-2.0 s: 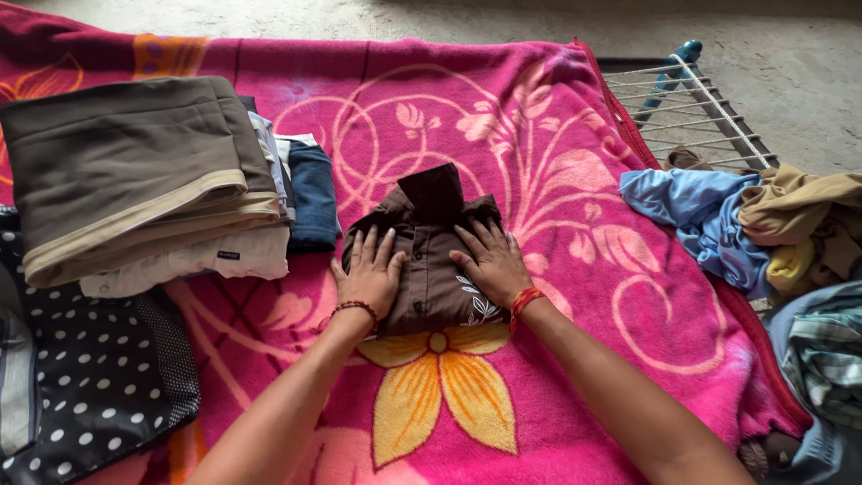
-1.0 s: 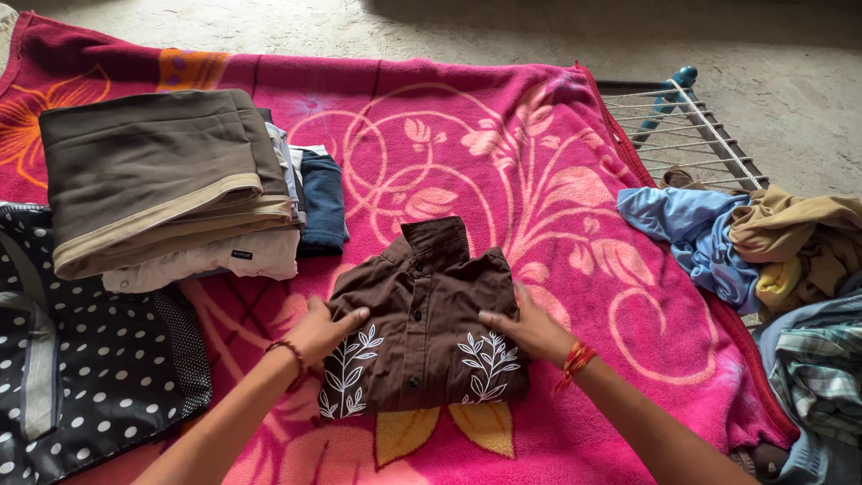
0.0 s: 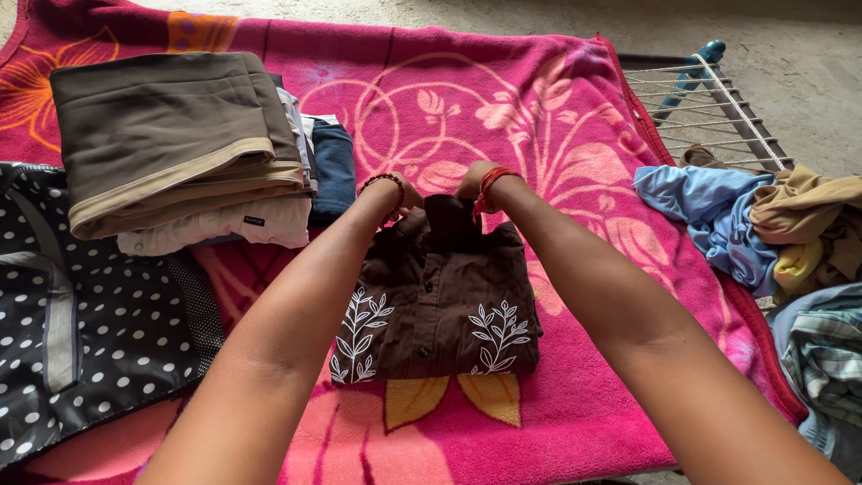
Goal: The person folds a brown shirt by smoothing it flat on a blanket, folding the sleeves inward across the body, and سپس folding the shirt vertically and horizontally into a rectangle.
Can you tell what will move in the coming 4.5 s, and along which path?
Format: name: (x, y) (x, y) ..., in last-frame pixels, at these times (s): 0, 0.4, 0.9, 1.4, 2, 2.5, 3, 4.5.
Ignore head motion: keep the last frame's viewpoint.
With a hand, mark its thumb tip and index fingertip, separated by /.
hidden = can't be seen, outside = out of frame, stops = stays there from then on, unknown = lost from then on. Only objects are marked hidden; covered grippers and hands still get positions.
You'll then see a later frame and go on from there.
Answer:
left hand: (431, 199)/(409, 206) (423, 188)/(406, 196) (396, 224)/(399, 218) (380, 213)/(395, 221) (398, 234)/(406, 235) (395, 238)/(405, 234) (393, 251)/(401, 247) (393, 244)/(400, 231)
right hand: (458, 198)/(474, 198) (459, 191)/(479, 200) (476, 213)/(482, 214) (481, 206)/(476, 226) (455, 238)/(458, 238) (473, 206)/(463, 222) (479, 221)/(475, 228) (493, 219)/(486, 217)

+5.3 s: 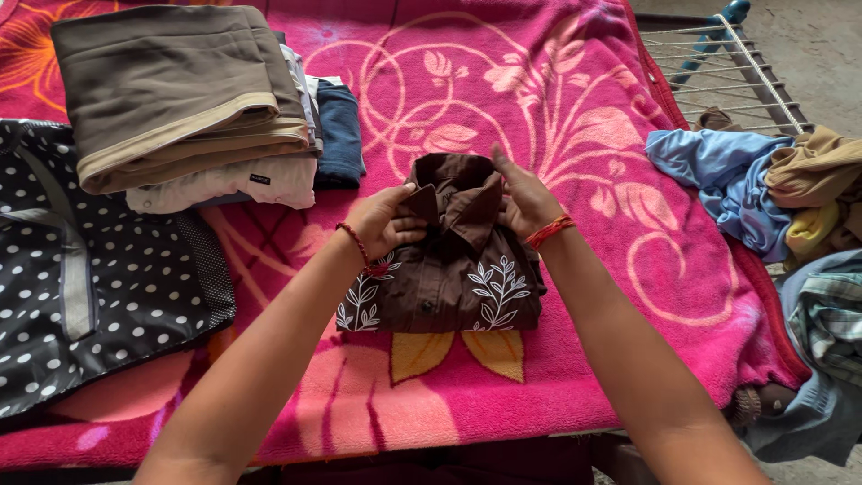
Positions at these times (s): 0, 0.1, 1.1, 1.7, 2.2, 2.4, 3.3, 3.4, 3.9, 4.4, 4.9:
left hand: (410, 189)/(419, 195) (417, 197)/(425, 200) (418, 202)/(421, 181) (424, 165)/(410, 153) (416, 154)/(415, 144) (444, 155)/(431, 146) (466, 190)/(460, 191) (467, 187)/(462, 189) (461, 199)/(451, 185) (409, 168)/(393, 157) (394, 219)/(347, 202)
right hand: (495, 157)/(486, 172) (476, 170)/(483, 166) (414, 209)/(422, 178) (430, 211)/(423, 183) (424, 214)/(423, 204) (456, 161)/(461, 149) (476, 170)/(473, 158) (477, 169)/(473, 158) (470, 158)/(472, 148) (499, 200)/(490, 174) (497, 231)/(517, 230)

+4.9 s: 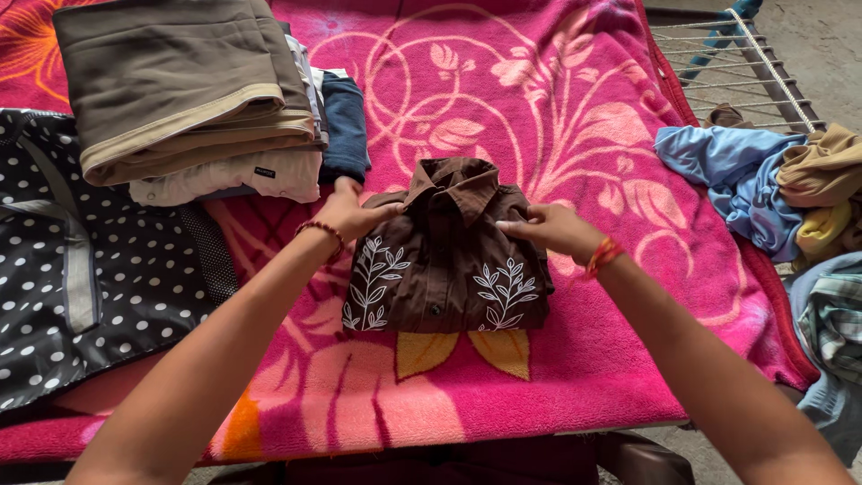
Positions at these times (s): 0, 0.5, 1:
brown shirt with white leaf embroidery: (447, 253) (448, 254) (456, 216)
left hand: (400, 214)/(353, 197) (395, 241)/(386, 244) (393, 196)/(395, 195)
right hand: (503, 227)/(522, 226) (509, 237)/(532, 222) (527, 187)/(523, 188)

